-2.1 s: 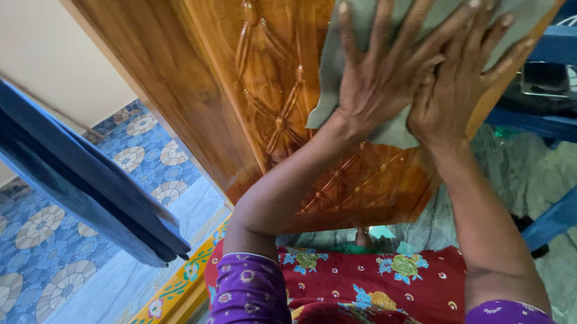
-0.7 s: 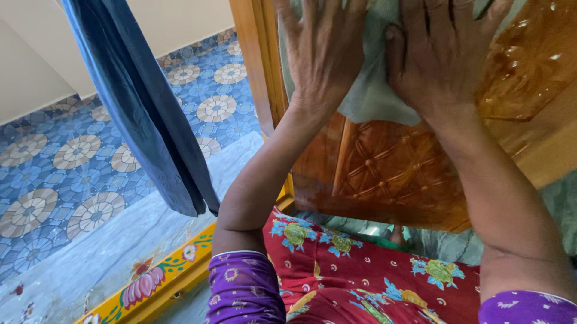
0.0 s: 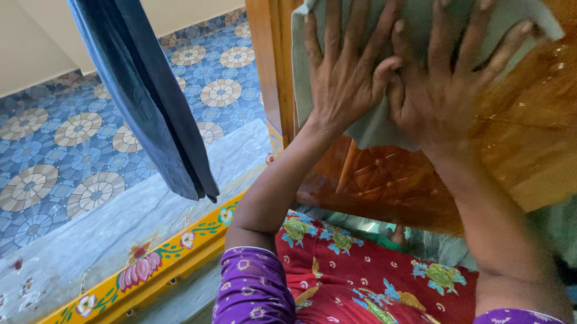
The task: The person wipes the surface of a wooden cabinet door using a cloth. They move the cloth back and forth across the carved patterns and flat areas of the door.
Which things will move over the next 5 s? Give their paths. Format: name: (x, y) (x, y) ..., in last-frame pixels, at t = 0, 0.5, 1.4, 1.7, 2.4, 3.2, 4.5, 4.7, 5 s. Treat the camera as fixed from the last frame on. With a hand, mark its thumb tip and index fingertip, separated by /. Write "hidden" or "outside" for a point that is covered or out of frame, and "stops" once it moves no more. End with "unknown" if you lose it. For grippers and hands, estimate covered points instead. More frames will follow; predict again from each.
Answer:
grey-green cleaning cloth: (397, 54) (371, 122) (454, 105) (492, 60) (534, 69) (552, 45) outside (576, 73) outside
left hand: (397, 58)/(388, 9) (375, 126)/(372, 96) (499, 106)/(526, 70) (547, 74)/outside outside outside outside outside outside
right hand: (399, 67)/(404, 21) (370, 134)/(376, 107) (455, 145)/(494, 122) (430, 164)/(442, 146) outside (563, 138)/outside (382, 220)/(381, 205) (379, 225)/(374, 215) (380, 230)/(374, 220)

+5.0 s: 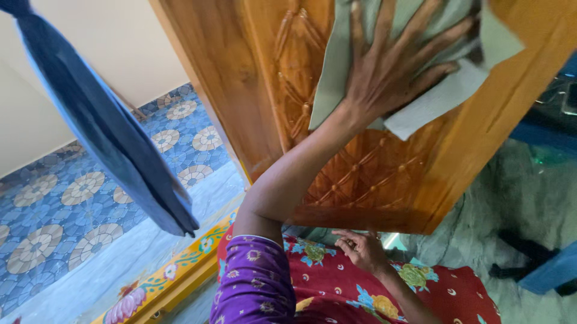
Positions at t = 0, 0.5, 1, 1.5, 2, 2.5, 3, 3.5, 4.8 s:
grey-green cleaning cloth: (410, 54) (339, 73) (347, 84) (396, 71) (446, 67) (460, 80) (398, 118) (414, 58) (412, 69)
left hand: (451, 69)/(462, 29) (380, 95)/(374, 51) (386, 97)/(380, 69) (439, 86)/(449, 50) (495, 66)/(506, 26) (504, 106)/(520, 66) (435, 135)/(449, 101) (464, 50)/(455, 8) (361, 98)/(392, 84)
right hand: (340, 241)/(335, 233) (332, 250)/(327, 240) (345, 244)/(339, 238) (360, 241)/(350, 237) (360, 243)/(349, 239) (362, 243)/(350, 240) (364, 246)/(352, 240) (361, 248)/(351, 243) (369, 83)/(400, 42)

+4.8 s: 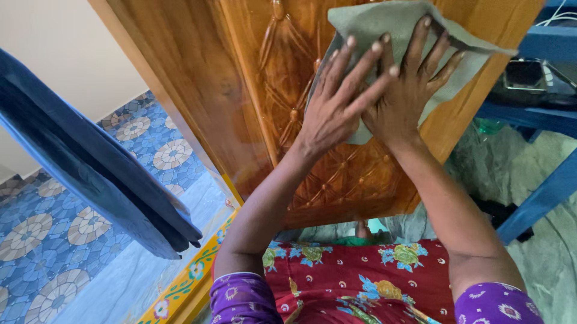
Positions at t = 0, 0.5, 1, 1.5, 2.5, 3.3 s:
grey-green cleaning cloth: (406, 61) (391, 49) (340, 84) (266, 50) (382, 34) (438, 60)
left hand: (356, 94)/(394, 77) (305, 203)/(307, 190) (300, 222)/(300, 207) (300, 221)/(292, 205) (297, 223)/(290, 208) (294, 225)/(284, 212)
right hand: (361, 78)/(390, 36) (370, 30)/outside (295, 98)/(299, 75) (229, 51)/(230, 16) (355, 29)/outside (408, 73)/(443, 21)

